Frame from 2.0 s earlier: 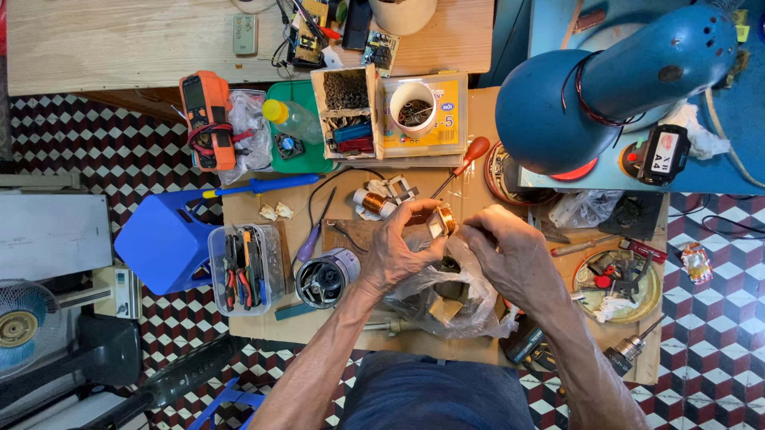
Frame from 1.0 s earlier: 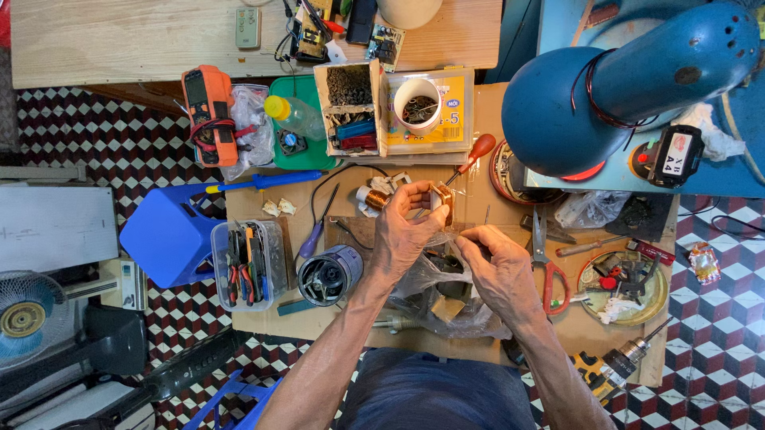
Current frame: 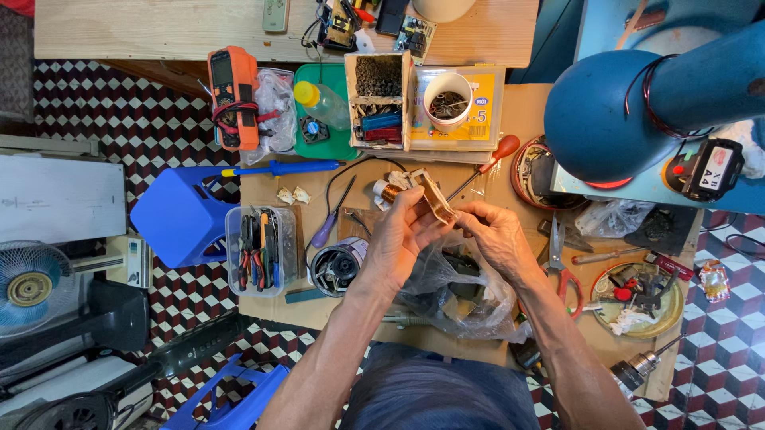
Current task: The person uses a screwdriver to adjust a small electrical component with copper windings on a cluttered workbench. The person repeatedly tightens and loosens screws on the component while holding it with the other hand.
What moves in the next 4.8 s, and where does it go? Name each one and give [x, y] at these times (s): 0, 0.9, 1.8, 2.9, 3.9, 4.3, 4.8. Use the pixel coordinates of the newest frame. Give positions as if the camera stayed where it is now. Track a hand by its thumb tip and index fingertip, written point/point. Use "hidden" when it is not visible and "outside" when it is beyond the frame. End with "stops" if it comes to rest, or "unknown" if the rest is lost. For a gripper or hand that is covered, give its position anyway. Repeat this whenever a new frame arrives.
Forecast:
small bobbin with copper windings: [435, 199] [453, 242] [460, 226] [459, 229] [482, 230] [505, 216] [519, 205]
left hand: [414, 192]/[429, 190] [445, 247]/[446, 219] [459, 229]/[451, 204] [452, 212]/[459, 211] [484, 214]/[479, 209] [489, 207]/[482, 204] [516, 216]/[508, 169]
right hand: [456, 216]/[451, 217] [466, 197]/[463, 190] [474, 247]/[475, 240] [471, 252]/[466, 226] [490, 253]/[488, 231] [521, 228]/[523, 213] [541, 210]/[530, 205]

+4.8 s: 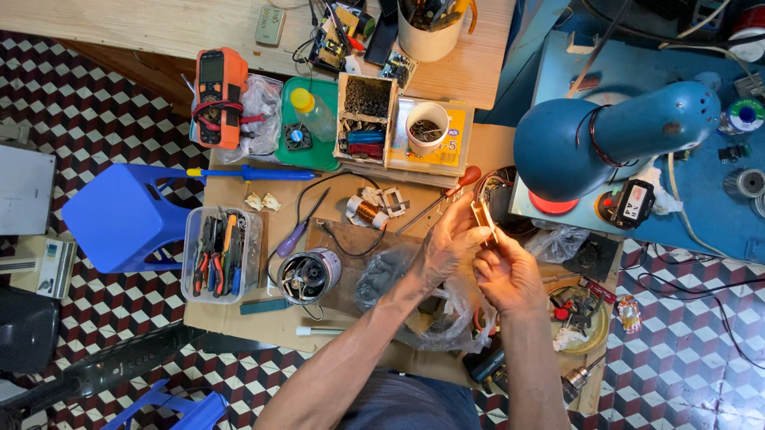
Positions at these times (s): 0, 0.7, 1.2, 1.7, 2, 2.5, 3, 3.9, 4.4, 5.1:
small bobbin with copper windings: [484, 222] [484, 220] [477, 220] [457, 216] [449, 212] [448, 202] [458, 252] [431, 281] [448, 238] [452, 234]
left hand: [484, 228]/[477, 191] [479, 218]/[481, 197] [467, 216]/[462, 185] [450, 216]/[454, 208] [440, 208]/[442, 204] [439, 198]/[439, 189] [446, 261]/[449, 233] [419, 304]/[426, 256] [440, 254]/[438, 211] [431, 263]/[446, 215]
right hand: [501, 229]/[491, 224] [497, 229]/[487, 222] [494, 228]/[486, 223] [462, 238]/[467, 221] [464, 252]/[473, 237] [467, 263]/[469, 259] [478, 212]/[471, 208] [448, 243]/[456, 229] [459, 305]/[468, 294] [466, 259]/[465, 252]

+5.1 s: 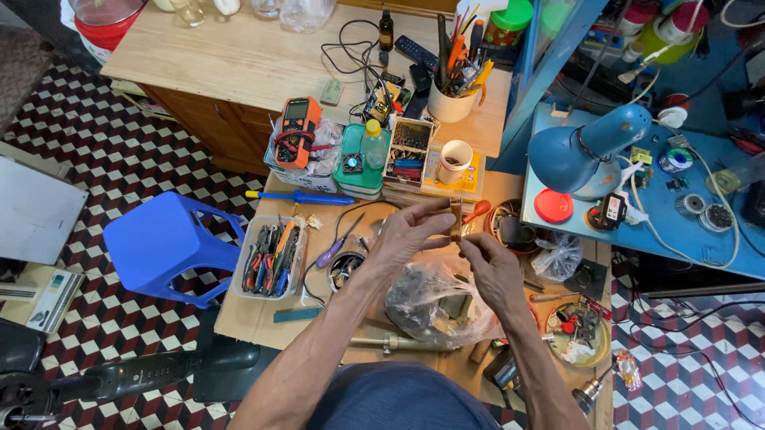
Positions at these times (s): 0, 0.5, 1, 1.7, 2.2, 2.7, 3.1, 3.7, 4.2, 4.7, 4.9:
small bobbin with copper windings: [455, 219] [455, 257] [457, 261] [460, 269] [455, 251] [439, 240] [429, 253] [433, 225] [435, 222] [448, 210] [454, 208]
blue desk lamp: [580, 150] [580, 150] [580, 150] [571, 141] [575, 129] [570, 116] stops
left hand: [448, 219]/[452, 203] [451, 255]/[450, 244] [456, 257]/[451, 248] [460, 263]/[453, 252] [455, 251]/[451, 240] [436, 241]/[433, 228] [426, 258]/[424, 239] [432, 238]/[431, 212] [433, 238]/[431, 208] [448, 219]/[440, 200] [450, 208]/[447, 198]
right hand: [464, 244]/[462, 245] [469, 222]/[470, 221] [473, 224]/[472, 223] [601, 86]/[618, 99] [626, 63]/[618, 84] [648, 158]/[619, 165] [447, 227]/[455, 243] [467, 242]/[469, 248] [477, 224]/[479, 230] [472, 234]/[472, 241] [470, 235]/[468, 243]

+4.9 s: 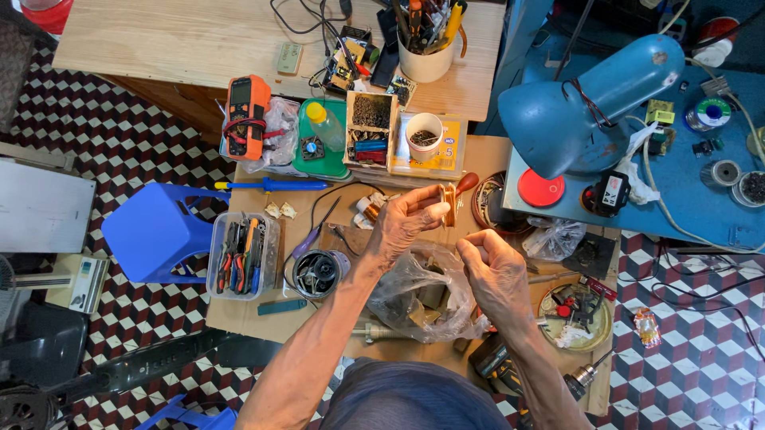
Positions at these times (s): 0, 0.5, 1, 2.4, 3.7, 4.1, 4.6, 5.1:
small bobbin with copper windings: [448, 204] [446, 207] [432, 243] [416, 231] [420, 223] [414, 240] [408, 212] [408, 232]
left hand: [441, 208]/[443, 189] [441, 205]/[442, 193] [423, 243]/[429, 223] [409, 234]/[407, 217] [408, 220]/[416, 205] [407, 246]/[404, 222] [397, 213]/[408, 201] [402, 239]/[398, 219]
right hand: [462, 243]/[461, 250] [456, 244]/[453, 252] [441, 193]/[445, 196] [423, 208]/[431, 205] [425, 253]/[420, 249] [424, 194]/[425, 190] [424, 260]/[420, 256] [416, 205]/[423, 202]

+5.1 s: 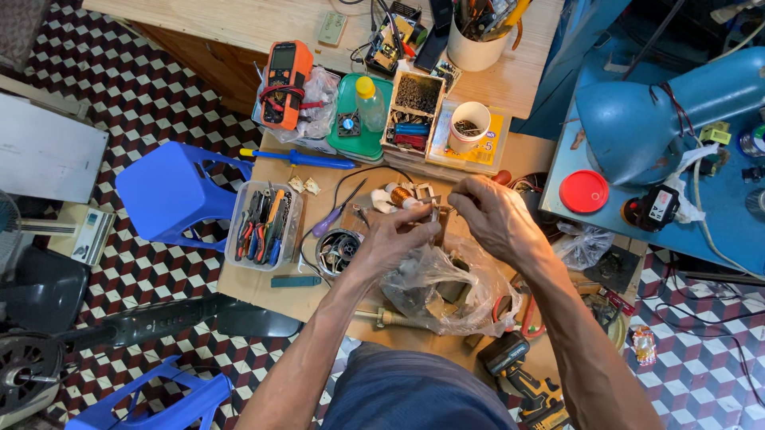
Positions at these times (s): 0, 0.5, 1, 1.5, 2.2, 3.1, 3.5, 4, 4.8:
small bobbin with copper windings: [439, 225] [441, 218] [439, 227] [458, 267] [452, 245] [448, 232] [440, 218] [434, 219] [423, 219]
left hand: [434, 230]/[428, 210] [431, 223]/[435, 200] [432, 229]/[433, 214] [452, 270]/[453, 249] [447, 249]/[439, 230] [444, 251]/[442, 217] [430, 219]/[437, 212] [413, 214]/[430, 213] [402, 215]/[427, 211]
right hand: [454, 197]/[460, 195] [450, 220]/[446, 222] [450, 244]/[451, 242] [463, 220]/[461, 215] [465, 238]/[468, 236] [456, 264]/[457, 258] [455, 267]/[456, 264] [448, 268]/[451, 263] [464, 261]/[463, 255]

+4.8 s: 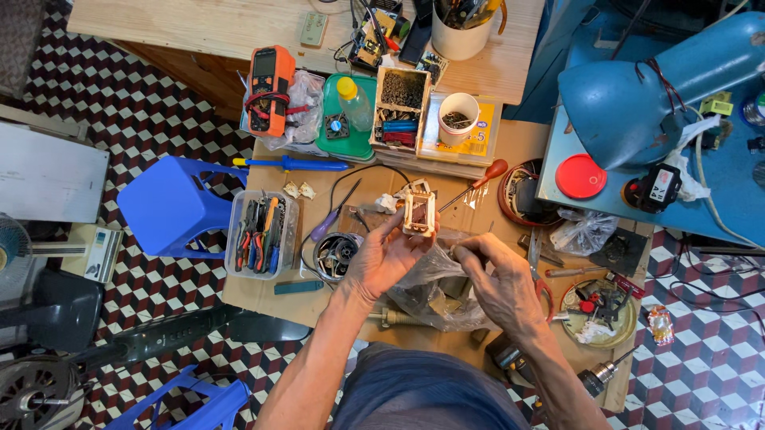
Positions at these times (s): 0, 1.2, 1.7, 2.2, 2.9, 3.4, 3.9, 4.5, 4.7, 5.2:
small bobbin with copper windings: [420, 214] [446, 231] [440, 241] [440, 232] [432, 242] [434, 232] [441, 257] [439, 253] [426, 240] [434, 227]
left hand: [398, 211]/[424, 205] [437, 233]/[446, 212] [434, 245]/[436, 224] [432, 234]/[435, 212] [424, 244]/[426, 226] [425, 233]/[426, 219] [432, 259]/[436, 240] [433, 259]/[431, 235] [420, 242]/[417, 225] [412, 227]/[420, 212]
right hand: [463, 255]/[462, 249] [452, 246]/[449, 243] [448, 215]/[454, 212] [445, 266]/[445, 264] [445, 245]/[447, 242] [444, 279]/[443, 274] [442, 212]/[441, 209] [448, 225]/[450, 221] [439, 255]/[440, 250] [445, 253]/[443, 248]

